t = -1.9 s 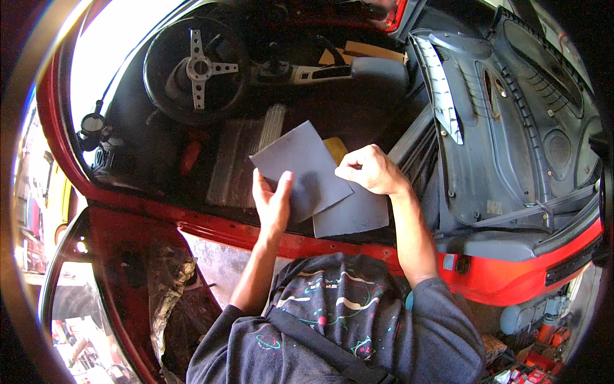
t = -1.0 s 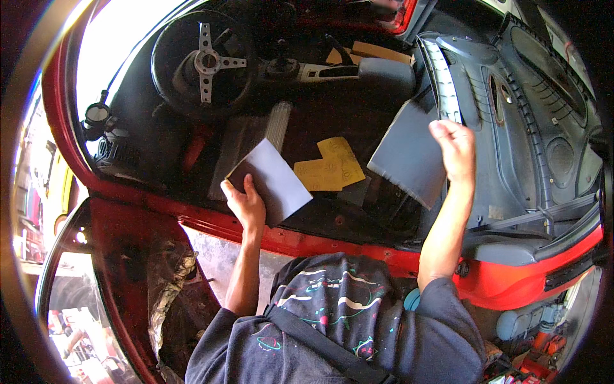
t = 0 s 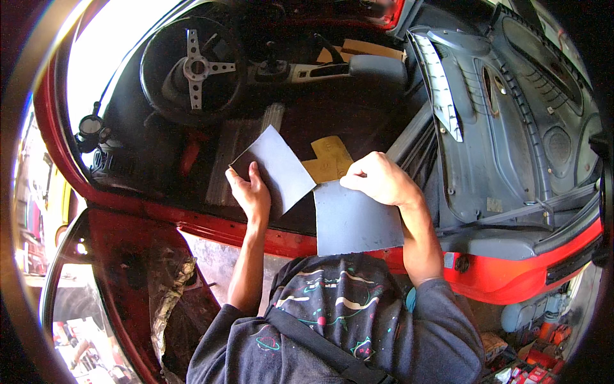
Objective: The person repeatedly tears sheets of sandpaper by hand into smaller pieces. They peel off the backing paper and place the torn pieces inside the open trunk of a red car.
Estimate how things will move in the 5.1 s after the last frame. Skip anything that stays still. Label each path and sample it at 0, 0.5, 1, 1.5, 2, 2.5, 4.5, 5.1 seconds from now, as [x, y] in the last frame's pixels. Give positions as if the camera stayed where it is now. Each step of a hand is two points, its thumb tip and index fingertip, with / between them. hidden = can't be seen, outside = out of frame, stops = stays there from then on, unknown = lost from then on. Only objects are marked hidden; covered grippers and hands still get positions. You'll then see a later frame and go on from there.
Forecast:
gray sandpaper sheet with yellow backing: [273, 171] [294, 177] [305, 182] [302, 195] [285, 188] [288, 183] [301, 196] [295, 214]
square gray sandpaper sheet with yellow backing: [358, 217] [350, 209] [352, 205] [353, 207] [387, 201] [361, 219] [346, 197] [424, 98]
left hand: [252, 163]/[241, 166] [270, 166]/[258, 169] [281, 172]/[267, 172] [279, 186]/[264, 186] [258, 179]/[249, 180] [264, 172]/[260, 171] [295, 195]/[265, 185] [290, 207]/[267, 199]
right hand: [346, 182]/[352, 182] [330, 175]/[339, 175] [330, 163]/[336, 167] [346, 160]/[348, 163] [380, 170]/[384, 175] [347, 185]/[357, 188] [324, 166]/[334, 179] [452, 80]/[452, 93]

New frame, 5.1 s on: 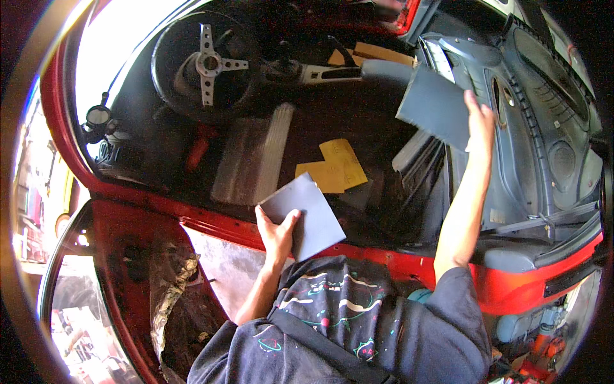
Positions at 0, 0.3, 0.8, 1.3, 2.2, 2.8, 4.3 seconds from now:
gray sandpaper sheet with yellow backing: [303, 216] [292, 190] [329, 204] [300, 209] [310, 209] [305, 196] [282, 229]
square gray sandpaper sheet with yellow backing: [436, 108] [411, 166] [310, 177] [336, 219] [359, 177] stops
small dark gray sandpaper piece: hidden hidden hidden hidden hidden [344, 191] [328, 188]
left hand: [298, 209]/[275, 200] [273, 189]/[258, 182] [302, 202]/[300, 188] [292, 185]/[324, 182] [296, 194]/[317, 191] [301, 206]/[305, 197] [289, 230]/[286, 226]
right hand: [464, 91]/[463, 104] [430, 156]/[425, 148] [340, 184]/[339, 181] [315, 202]/[315, 183] [321, 207]/[328, 203] [356, 191]/[353, 184] [333, 212]/[331, 206]

